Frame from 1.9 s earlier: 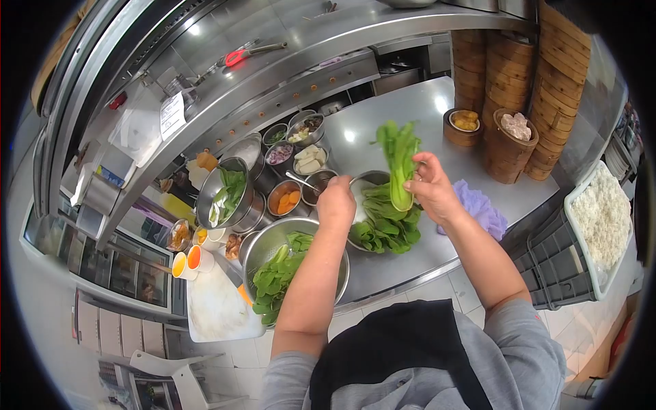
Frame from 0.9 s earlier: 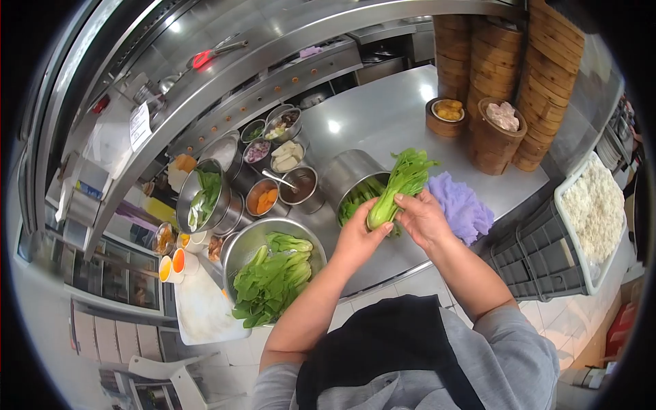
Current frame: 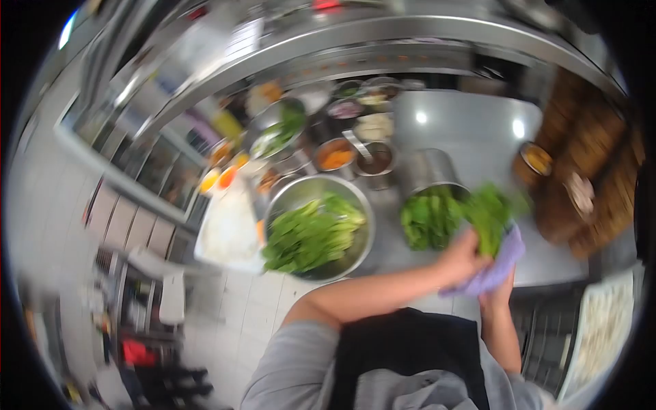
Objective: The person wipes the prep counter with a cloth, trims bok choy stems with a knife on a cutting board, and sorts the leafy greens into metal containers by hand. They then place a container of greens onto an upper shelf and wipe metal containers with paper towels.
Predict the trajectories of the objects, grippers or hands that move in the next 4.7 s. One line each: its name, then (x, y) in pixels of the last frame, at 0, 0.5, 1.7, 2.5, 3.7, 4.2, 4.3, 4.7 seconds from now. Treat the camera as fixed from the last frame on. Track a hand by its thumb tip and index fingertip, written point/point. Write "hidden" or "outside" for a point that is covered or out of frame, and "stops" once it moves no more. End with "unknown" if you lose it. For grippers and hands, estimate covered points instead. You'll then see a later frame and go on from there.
bok choy head: (490, 220) (250, 178) (211, 244) (219, 243) (221, 245) (218, 251) stops
knife with orange handle: (258, 223) (258, 223) (241, 254) (230, 276) (219, 263) (238, 262) (230, 246) (214, 225)
purple cloth: (494, 264) (477, 241) stops
left hand: (483, 255)/(483, 232) (283, 222)/(273, 185) (223, 266)/(220, 251) (228, 261)/(230, 247) (231, 261)/(232, 244) (228, 265)/(223, 260) stops
right hand: (514, 244)/(501, 222) (475, 230)/(483, 209) (266, 295)/(265, 269) (266, 321)/(254, 295) (253, 291)/(245, 272) (277, 310)/(277, 288) (271, 296)/(268, 275) (254, 253)/(244, 237)

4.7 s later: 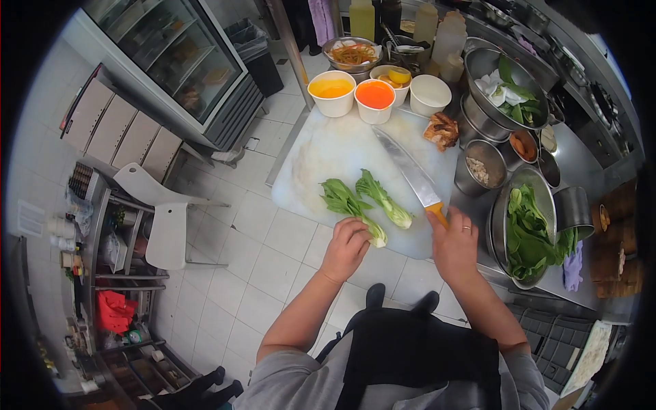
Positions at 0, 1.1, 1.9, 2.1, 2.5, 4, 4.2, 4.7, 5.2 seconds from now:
bok choy head: (352, 209) (371, 204) (456, 191) (459, 197) (435, 200) (451, 207) (427, 199) (532, 97) (543, 107)
bok choy half: (384, 200) (535, 132) (528, 118) stops
knife with orange handle: (413, 179) (489, 200) stops
left hand: (366, 239)/(369, 233) (384, 247)/(389, 249) (443, 238)/(433, 220) (454, 233)/(447, 216) (431, 231)/(434, 211) (446, 231)/(442, 219) (451, 221)/(447, 208) (507, 88)/(523, 72) (568, 207)/(567, 193)
right hand: (439, 234)/(434, 206) (552, 194)/(566, 146) (473, 239)/(459, 223) (467, 242)/(454, 227) (451, 243)/(445, 225) (464, 237)/(455, 228) (452, 251)/(456, 220) (547, 313)/(557, 290) (578, 291)/(583, 284)

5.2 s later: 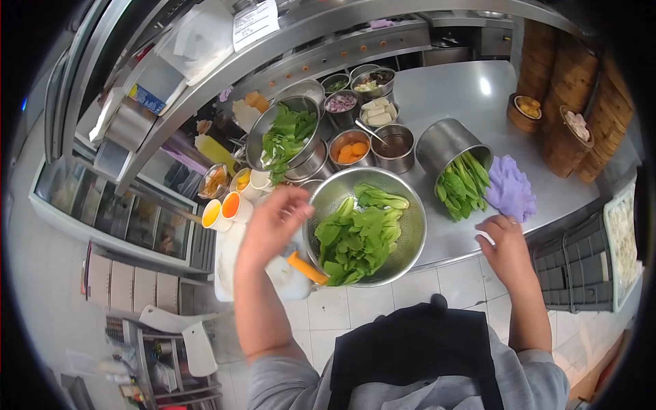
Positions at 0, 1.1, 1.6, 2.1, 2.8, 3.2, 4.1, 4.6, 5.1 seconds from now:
small handful of bok choy: (381, 200) (364, 212) (382, 201) (483, 195) (468, 178) (467, 182) (467, 182) hidden hidden
handful of bok choy: hidden hidden hidden (401, 218) (401, 218) (383, 224) (385, 224) (503, 185) (475, 174)
left hand: (310, 207)/(306, 196) (333, 246)/(326, 236) (329, 239)/(323, 231) (317, 236)/(315, 228) (317, 238)/(314, 230) (340, 209)/(336, 194) (370, 203)/(361, 174) (471, 185)/(470, 173) (462, 166)/(461, 140)
right hand: (483, 237)/(484, 225) (385, 223)/(366, 202) (398, 210)/(389, 195) (475, 190)/(480, 177) (482, 167)/(470, 156) (398, 221)/(383, 199) (404, 236)/(390, 216) (519, 216)/(515, 190) (489, 176)/(487, 156)

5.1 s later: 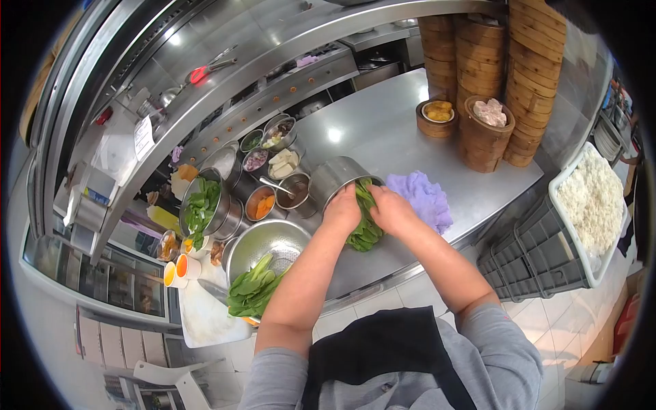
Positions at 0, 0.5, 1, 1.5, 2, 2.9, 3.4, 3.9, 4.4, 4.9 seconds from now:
handful of bok choy: (365, 205) (364, 204) (351, 199) (349, 213) (349, 213) hidden hidden hidden hidden hidden
large bunch of bok choy: (253, 287) (253, 287) (253, 287) (253, 287) (263, 274) (266, 244) (246, 246) (233, 252) (244, 274) (224, 263)
left hand: (351, 200)/(348, 175) (355, 199)/(348, 178) (365, 214)/(364, 193) (219, 314)/(215, 304) (242, 317)/(224, 298) (247, 298)/(223, 276) (252, 279)/(250, 245) (258, 279)/(249, 257) (251, 295)/(251, 265) (211, 264)/(227, 251)
right hand: (376, 205)/(372, 185) (373, 196)/(371, 191) (370, 203)/(364, 191) (265, 261)/(255, 259) (289, 258)/(279, 249) (278, 242)/(273, 235) (252, 225)/(251, 222) (237, 241)/(243, 232) (263, 269)/(227, 262) (257, 246)/(233, 231)

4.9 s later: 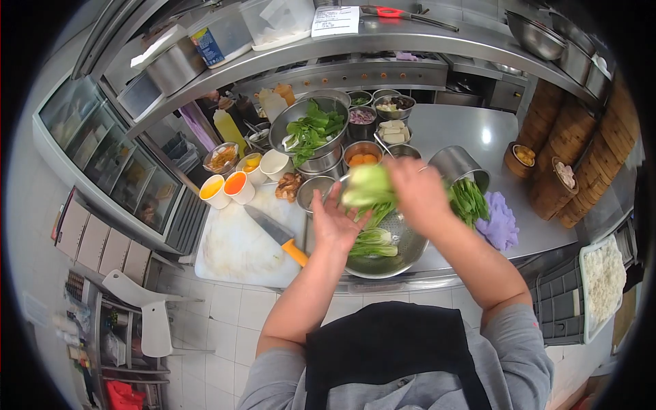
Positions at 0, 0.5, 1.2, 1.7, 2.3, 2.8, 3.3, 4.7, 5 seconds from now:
large bunch of bok choy: (373, 187) (381, 210) (392, 215) (373, 220) (406, 222) (499, 219) (479, 194) (459, 199) (459, 199)
pair of bok choy stalks: hidden hidden hidden hidden (371, 244) (371, 244) (371, 244) (371, 244) (351, 251)
left hand: (320, 187)/(342, 181) (372, 197)/(376, 190) (383, 221)/(376, 209) (371, 206)/(360, 196) (367, 175)/(364, 163) (477, 198)/(474, 180) (470, 173)/(470, 177) (318, 234)/(318, 219) (337, 240)/(339, 227)
right hand: (403, 187)/(392, 161) (394, 229)/(390, 198) (386, 202)/(391, 179) (386, 241)/(381, 189) (432, 242)/(417, 201) (506, 236)/(514, 214) (492, 211)/(499, 187) (445, 213)/(442, 204) (361, 251)/(354, 239)

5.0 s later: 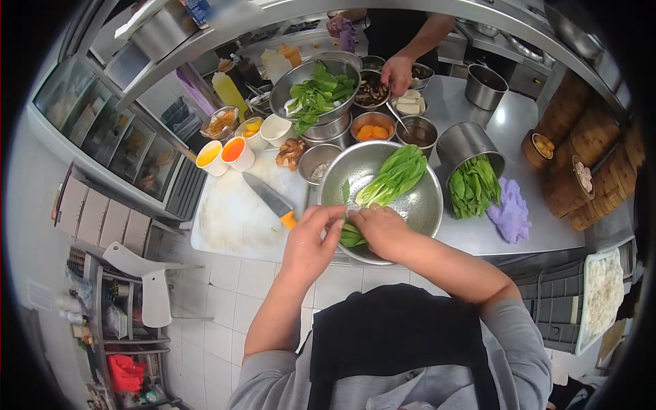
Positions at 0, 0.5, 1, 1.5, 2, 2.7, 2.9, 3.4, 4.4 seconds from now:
pair of bok choy stalks: (355, 232) (407, 188) (413, 171) (403, 209) (409, 213) (519, 184) (514, 177) (502, 171) (503, 171)
left hand: (339, 222)/(342, 208) (383, 201)/(378, 170) (401, 208)/(400, 177) (386, 216)/(392, 183) (359, 191)/(355, 149) (485, 183)/(494, 173) (476, 174)/(482, 160) (477, 173)/(483, 156) (497, 157)/(483, 153)
right hand: (365, 232)/(359, 218) (408, 201)/(407, 190) (411, 177)/(403, 166) (415, 223)/(392, 168) (421, 208)/(409, 194) (517, 205)/(524, 178) (512, 196)/(517, 171) (495, 183)/(509, 169) (490, 186)/(493, 165)

